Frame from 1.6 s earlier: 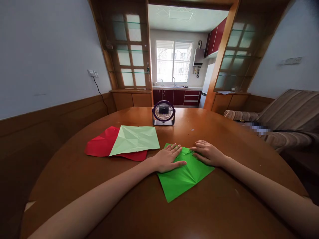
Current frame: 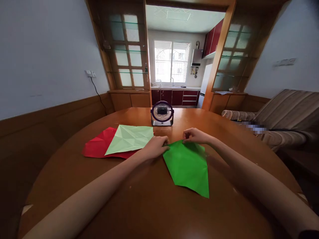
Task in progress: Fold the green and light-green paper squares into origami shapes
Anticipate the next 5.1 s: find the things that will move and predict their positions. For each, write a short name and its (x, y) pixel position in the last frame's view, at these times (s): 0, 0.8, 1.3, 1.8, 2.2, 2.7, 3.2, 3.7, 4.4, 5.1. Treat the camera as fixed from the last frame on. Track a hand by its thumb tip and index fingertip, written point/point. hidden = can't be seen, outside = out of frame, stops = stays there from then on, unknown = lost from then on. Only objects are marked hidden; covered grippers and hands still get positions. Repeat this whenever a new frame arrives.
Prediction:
bright green paper square: (187, 165) (178, 153) (177, 152) (176, 150) (176, 151) (178, 151) (175, 148) (174, 148) (174, 151) (175, 151)
left hand: (168, 147)/(168, 145) (160, 153)/(159, 154) (163, 164)/(167, 159) (165, 164)/(169, 158) (165, 164)/(168, 160) (166, 164)/(170, 158) (168, 161)/(170, 159) (167, 166)/(171, 162) (166, 162)/(171, 159) (166, 163)/(172, 161)
right hand: (183, 143)/(185, 141) (167, 155)/(162, 146) (171, 158)/(165, 147) (179, 159)/(171, 151) (184, 165)/(175, 149) (191, 157)/(185, 143) (188, 163)/(179, 154) (189, 158)/(184, 158) (191, 157)/(182, 154) (191, 159)/(181, 155)

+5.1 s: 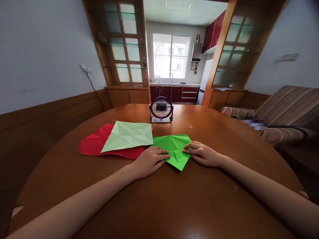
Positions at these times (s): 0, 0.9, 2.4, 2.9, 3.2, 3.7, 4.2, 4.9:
left hand: (166, 161)/(171, 159) (165, 159)/(170, 158) (159, 150)/(157, 142) (162, 149)/(163, 147) (178, 152)/(180, 147) (183, 153)/(181, 145) (188, 160)/(184, 148) (190, 164)/(185, 149)
right hand: (190, 156)/(181, 153) (190, 154)/(184, 153) (188, 145)/(193, 149) stops

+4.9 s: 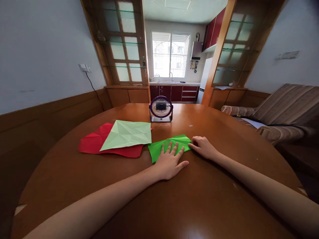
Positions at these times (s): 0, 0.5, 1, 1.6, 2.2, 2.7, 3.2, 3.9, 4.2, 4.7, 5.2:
left hand: (189, 162)/(184, 148) (188, 163)/(185, 149) (181, 156)/(180, 145) (169, 152)/(168, 139) (169, 154)/(170, 147) (174, 156)/(175, 148) (177, 158)/(176, 147) (171, 162)/(168, 147) (167, 165)/(169, 150) (188, 167)/(187, 155) (177, 174)/(178, 163)
right hand: (188, 144)/(193, 147) (194, 140)/(195, 145) (193, 147)/(195, 148) (193, 148)/(196, 149) (193, 149)/(194, 148) (193, 154)/(183, 152) (190, 160)/(179, 156) (198, 153)/(196, 157) stops

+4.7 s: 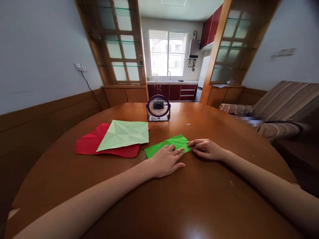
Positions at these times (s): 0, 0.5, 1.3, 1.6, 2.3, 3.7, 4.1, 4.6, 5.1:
left hand: (185, 166)/(185, 154) (174, 172)/(176, 161) (159, 165)/(155, 176) (158, 167)/(149, 178) (152, 160)/(153, 173) (168, 155)/(168, 157) (163, 156)/(166, 156) (167, 157)/(169, 159) (169, 154)/(167, 158)
right hand: (194, 152)/(192, 155) (195, 152)/(193, 155) (173, 162)/(164, 155) (169, 156)/(162, 148) (167, 151)/(161, 140) (182, 152)/(177, 137) (188, 158)/(176, 155) (186, 151)/(183, 152) (182, 144)/(179, 137)

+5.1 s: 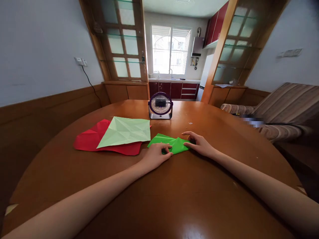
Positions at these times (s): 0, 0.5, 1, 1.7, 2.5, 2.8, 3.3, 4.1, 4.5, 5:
left hand: (172, 153)/(169, 157) (172, 153)/(178, 148) (175, 152)/(179, 146) (178, 152)/(178, 144) (174, 154)/(180, 146) (173, 154)/(180, 146) (173, 155)/(180, 146) (175, 152)/(179, 147) (174, 149)/(174, 149) (162, 151)/(167, 156)
right hand: (185, 144)/(181, 136) (185, 144)/(179, 142) (185, 144)/(180, 143) (186, 154)/(178, 153) (183, 160)/(174, 157) (182, 160)/(174, 156) (193, 152)/(191, 154) (199, 145)/(199, 150) (200, 143)/(197, 146) (184, 135)/(180, 135)

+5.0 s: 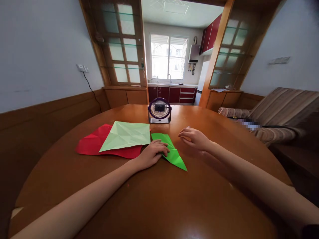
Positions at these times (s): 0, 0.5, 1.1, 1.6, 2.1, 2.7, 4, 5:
bright green paper square: (168, 149) (171, 158) (172, 155) (173, 155) (175, 154) (173, 156) (168, 161) (169, 160)
left hand: (161, 153)/(166, 159) (161, 153)/(166, 159) (167, 160)/(166, 156) (168, 162)/(166, 156) (168, 164)/(177, 158) (169, 165)/(171, 153) (167, 162)/(172, 152) (167, 163)/(173, 155)
right hand: (182, 138)/(178, 139) (165, 143)/(158, 141) (172, 146)/(173, 144) (177, 147)/(181, 144) (175, 145)/(178, 142) (177, 148)/(179, 148) (182, 163)/(171, 159) (182, 165)/(172, 164)

